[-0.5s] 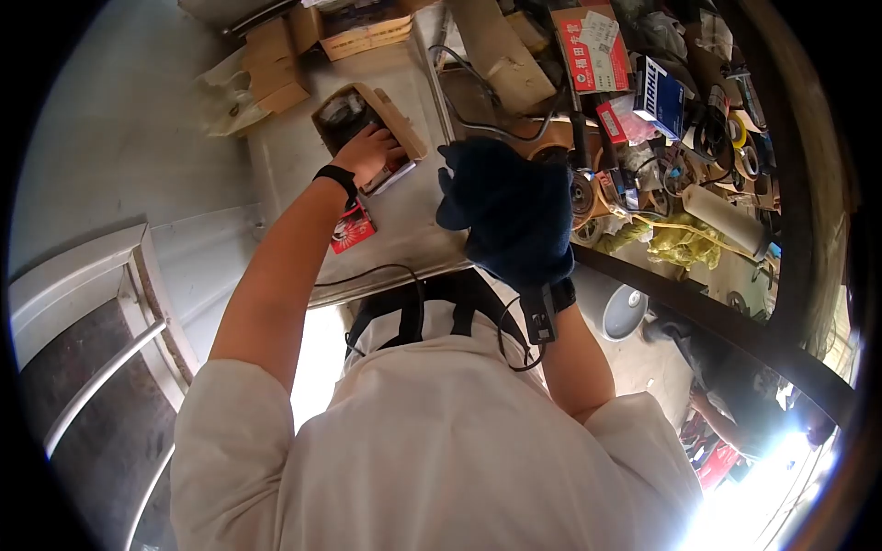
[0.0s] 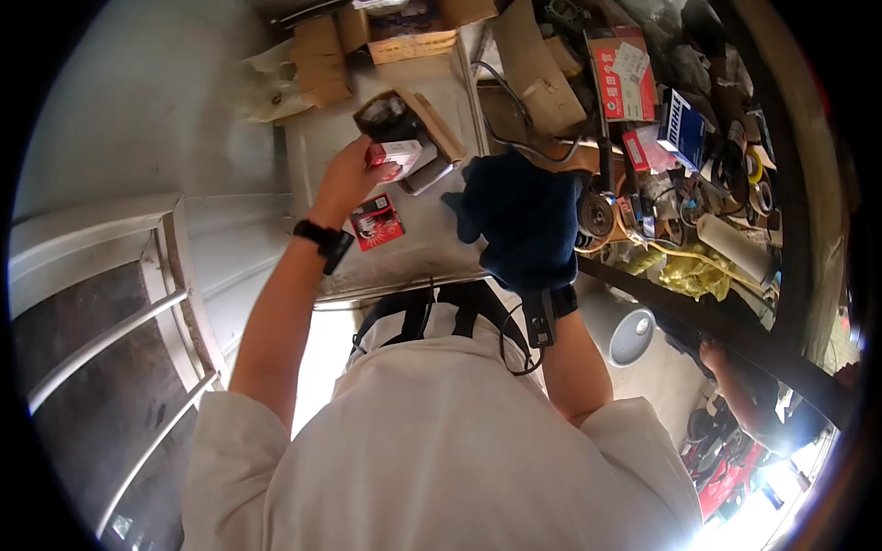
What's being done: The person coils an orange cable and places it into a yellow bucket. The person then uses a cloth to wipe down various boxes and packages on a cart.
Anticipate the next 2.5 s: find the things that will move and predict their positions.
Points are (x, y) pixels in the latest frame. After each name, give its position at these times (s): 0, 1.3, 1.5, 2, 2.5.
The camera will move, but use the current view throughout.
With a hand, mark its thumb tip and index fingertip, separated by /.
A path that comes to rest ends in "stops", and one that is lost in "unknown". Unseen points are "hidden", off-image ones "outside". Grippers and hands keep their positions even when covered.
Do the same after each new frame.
dark blue cloth: (518, 216) (370, 200) (347, 253) (340, 230) (334, 269)
small red and white box: (394, 158) (310, 260) (281, 256) (301, 265) (311, 292)
left hand: (395, 168)/(373, 157) (306, 270)/(300, 239) (270, 261)/(270, 229) (312, 283)/(285, 253) (325, 303)/(301, 270)
right hand: (473, 203)/(479, 173) (329, 202)/(315, 160) (304, 249)/(308, 199) (312, 225)/(291, 206) (310, 229)/(312, 238)

